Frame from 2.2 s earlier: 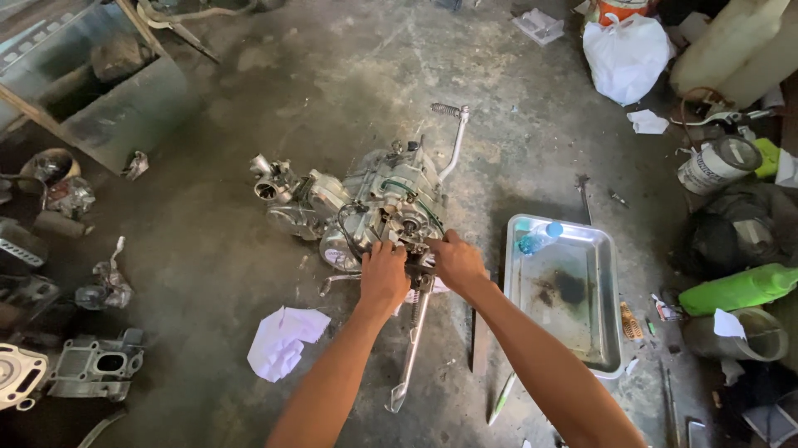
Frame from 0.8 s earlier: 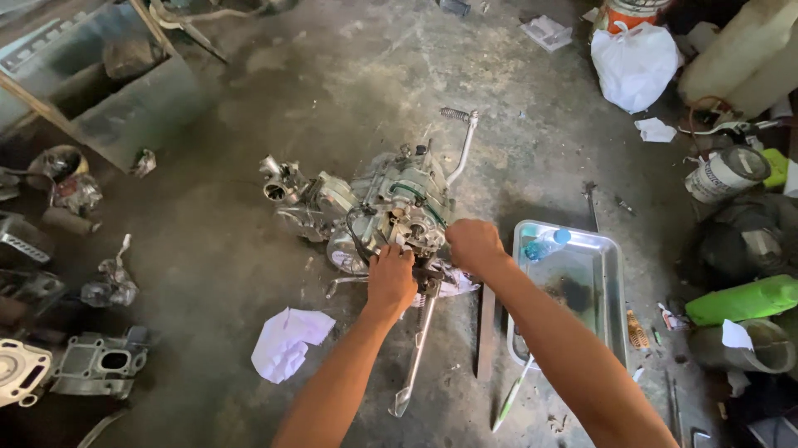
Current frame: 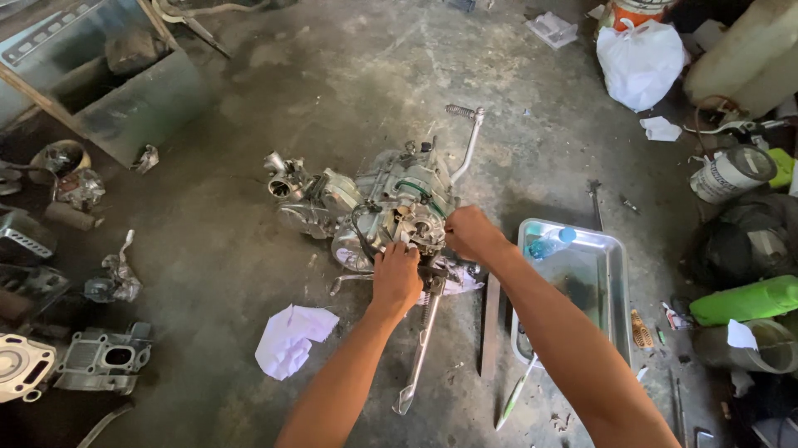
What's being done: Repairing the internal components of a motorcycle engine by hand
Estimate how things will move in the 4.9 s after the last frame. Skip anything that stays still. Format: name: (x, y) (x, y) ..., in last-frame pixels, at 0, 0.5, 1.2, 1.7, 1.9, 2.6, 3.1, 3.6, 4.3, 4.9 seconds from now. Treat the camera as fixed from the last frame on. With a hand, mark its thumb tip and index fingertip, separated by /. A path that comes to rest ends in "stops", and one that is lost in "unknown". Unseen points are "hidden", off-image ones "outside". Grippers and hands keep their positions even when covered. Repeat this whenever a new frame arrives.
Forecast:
flat metal file: (490, 326) (490, 326) (490, 326) (490, 326) (490, 326) (490, 326) (499, 325) (522, 268) (511, 264) (535, 241)
screwdriver with brown handle: hidden hidden hidden hidden hidden (483, 336) (443, 351) stops
left hand: (413, 273)/(414, 260) (414, 274)/(414, 261) (418, 277)/(413, 260) (417, 274)/(414, 258) (416, 273)/(414, 257) (416, 270)/(416, 261) (412, 269)/(414, 259) (405, 261)/(408, 255) (424, 269)/(421, 268) (456, 287)/(450, 285)
right hand: (450, 236)/(452, 237) (450, 238)/(453, 239) (447, 238)/(450, 244) (451, 235)/(457, 242) (450, 238)/(457, 240) (473, 323)/(475, 311) (485, 327)/(491, 316) (528, 274)/(507, 258) (514, 254)/(501, 245) (516, 245)/(507, 233)

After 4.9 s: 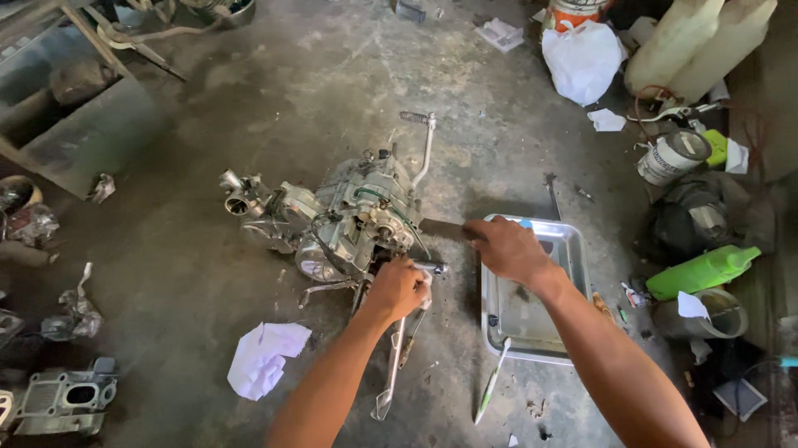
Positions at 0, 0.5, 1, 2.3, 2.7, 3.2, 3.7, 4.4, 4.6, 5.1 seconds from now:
flat metal file: (471, 234) (451, 240) (444, 239) (446, 241) (423, 254) (424, 253) (432, 256) (448, 254) (443, 257) (465, 281)
stained pinkish rag: (425, 292) (430, 340) stops
left hand: (426, 288)/(419, 287) (376, 277)/(377, 259) (377, 277)/(376, 269) (379, 276)/(379, 270) (380, 274)/(380, 265) (379, 274)/(380, 268) (381, 272)/(379, 261) (384, 274)/(380, 263) (384, 276)/(381, 263) (382, 278)/(388, 263)
right hand: (477, 241)/(468, 231) (449, 250)/(438, 242) (450, 246)/(432, 248) (449, 244)/(448, 246) (437, 258)/(423, 252) (437, 258)/(420, 251) (443, 260)/(424, 249) (459, 258)/(443, 254) (449, 260)/(432, 256) (471, 299)/(473, 278)

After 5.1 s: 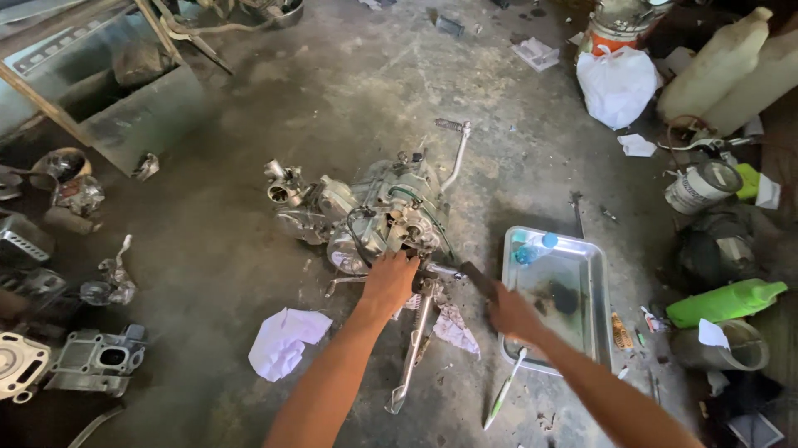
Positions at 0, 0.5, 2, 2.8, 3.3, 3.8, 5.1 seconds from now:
flat metal file: (486, 286) (459, 351) stops
left hand: (404, 276)/(411, 263) (447, 281)/(434, 277) (410, 287)/(407, 277) stops
right hand: (489, 306)/(492, 286) (454, 298)/(455, 289) (438, 262)/(436, 260) (435, 261)/(425, 249) (428, 251)/(427, 243) (436, 264)/(437, 256) (433, 264)/(432, 257)

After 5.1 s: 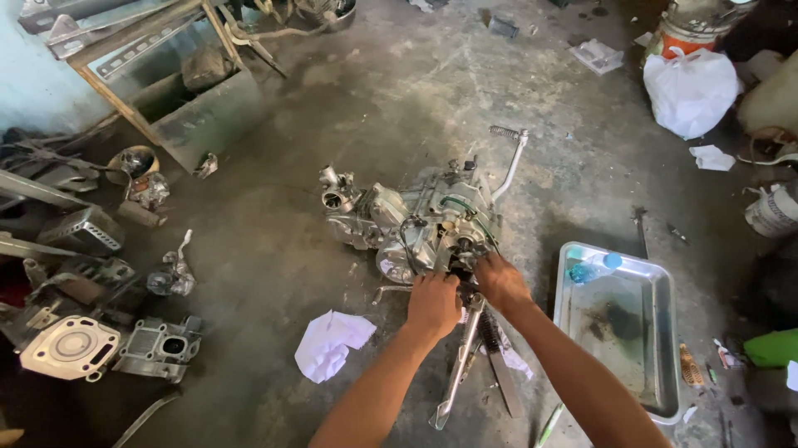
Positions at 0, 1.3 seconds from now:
right hand: (476, 274)/(475, 266) (513, 294)/(522, 290)

